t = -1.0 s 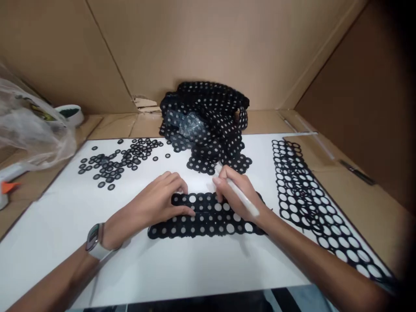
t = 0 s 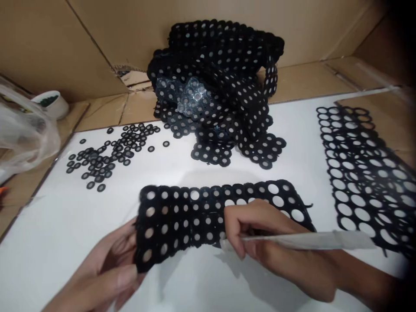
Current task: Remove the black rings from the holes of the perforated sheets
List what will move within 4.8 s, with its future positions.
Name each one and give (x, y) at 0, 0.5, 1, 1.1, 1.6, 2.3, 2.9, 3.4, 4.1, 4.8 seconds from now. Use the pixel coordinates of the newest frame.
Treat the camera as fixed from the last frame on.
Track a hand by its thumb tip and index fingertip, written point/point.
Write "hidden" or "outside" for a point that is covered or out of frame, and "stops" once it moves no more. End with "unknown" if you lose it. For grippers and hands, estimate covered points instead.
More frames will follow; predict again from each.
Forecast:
black perforated ring sheet: (218, 217) (220, 216) (220, 215) (219, 215) (217, 214) (220, 216) (218, 213) (215, 207) (211, 206) (216, 210)
white craft knife: (296, 242) (297, 235) (289, 241) (285, 243) (279, 252) (300, 227) (275, 216) (276, 208) (270, 218) (315, 211)
left hand: (152, 272)/(162, 238) (202, 233)/(187, 265) (201, 226)/(196, 262) (199, 226)/(194, 260) (197, 228)/(191, 257) (195, 226)/(189, 260) (203, 208)/(200, 236) (207, 195)/(196, 208) (195, 194)/(177, 191) (191, 193)/(175, 188)
right hand: (248, 246)/(250, 258) (255, 244)/(263, 257) (242, 238)/(240, 245) (240, 238)/(236, 244) (239, 246)/(231, 247) (249, 224)/(253, 234) (238, 211)/(238, 218) (239, 201)/(239, 208) (234, 208)/(229, 212) (260, 166)/(238, 186)

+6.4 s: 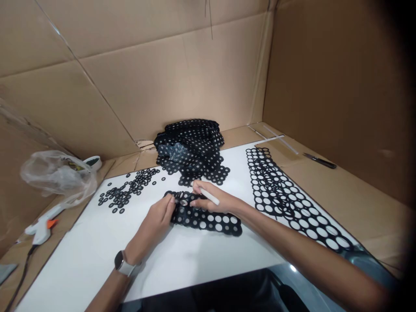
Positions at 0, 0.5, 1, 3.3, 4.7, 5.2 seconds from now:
black perforated ring sheet: (200, 215) (201, 219) (198, 228) (213, 219) (202, 219) (184, 219)
white craft knife: (207, 194) (202, 206) (201, 208) (216, 194) (219, 195) (223, 196)
left hand: (175, 199)/(173, 211) (142, 213)/(145, 210) (179, 233)/(169, 246) (143, 246)/(147, 239) (177, 201)/(172, 204) (160, 207)/(148, 212)
right hand: (192, 204)/(200, 194) (193, 222)/(197, 202) (187, 233)/(195, 206) (205, 205)/(213, 194) (200, 200)/(216, 196) (206, 197)/(220, 195)

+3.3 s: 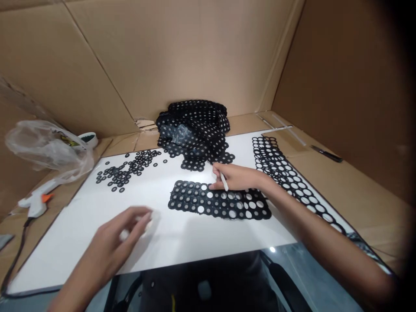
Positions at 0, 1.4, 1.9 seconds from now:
black perforated ring sheet: (218, 202) (207, 202) (188, 201)
left hand: (147, 224)/(150, 217) (181, 182)/(175, 186) (162, 188)/(149, 192)

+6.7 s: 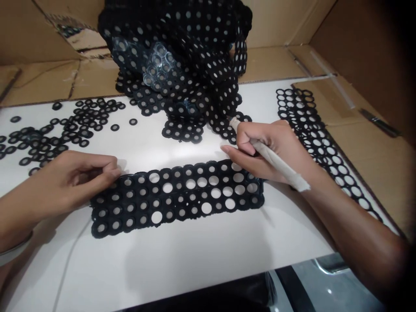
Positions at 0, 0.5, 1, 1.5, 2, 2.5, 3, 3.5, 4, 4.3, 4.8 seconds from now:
white craft knife: (270, 156) (262, 147) (160, 168) (146, 173) (146, 180) (148, 188) (148, 189) (157, 181) (158, 185) (158, 189) (150, 189)
right hand: (226, 150)/(259, 154) (226, 142)/(247, 146) (120, 152)/(125, 162) (109, 184)/(131, 181) (100, 193)/(125, 183) (124, 190)/(129, 189) (133, 191)/(120, 198) (138, 185)/(129, 193) (142, 185)/(136, 193) (140, 187)/(135, 195) (138, 191)/(127, 195)

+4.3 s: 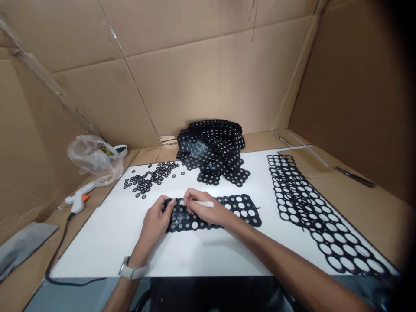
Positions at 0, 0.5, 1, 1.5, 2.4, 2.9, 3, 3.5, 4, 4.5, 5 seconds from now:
white craft knife: (198, 204) (194, 204) (205, 199) (204, 202) (213, 198) (211, 202) (212, 202) (207, 202) (221, 198) (229, 199) (224, 206)
right hand: (190, 201)/(187, 205) (188, 204)/(184, 205) (195, 200)/(193, 203) (195, 204)/(192, 206) (201, 201)/(201, 204) (200, 201)/(199, 204) (200, 202)/(199, 204) (202, 204)/(199, 205) (212, 199)/(210, 201) (218, 201)/(214, 203) (215, 204)/(212, 206)

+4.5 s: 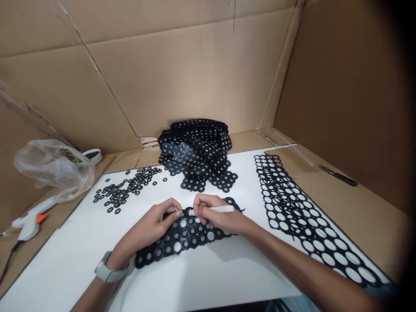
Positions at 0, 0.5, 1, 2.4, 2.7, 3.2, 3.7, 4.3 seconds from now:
black perforated ring sheet: (190, 231) (191, 230) (189, 228) (190, 227) (190, 228) (188, 226) (188, 226) (182, 225)
white craft knife: (213, 210) (207, 218) (218, 210) (223, 209) (221, 212) (226, 203) (227, 208) (233, 203)
left hand: (182, 211)/(182, 213) (182, 212)/(182, 213) (189, 207)/(189, 208) (191, 205)/(189, 208) (190, 205)/(189, 208) (191, 203)/(191, 204) (194, 204)/(195, 205) (190, 203)/(190, 207)
right hand: (200, 212)/(196, 216) (197, 216)/(193, 219) (205, 211)/(202, 214) (208, 211)/(204, 212) (207, 213)/(201, 214) (212, 203)/(209, 206) (211, 208)/(208, 211) (217, 204)/(215, 205)

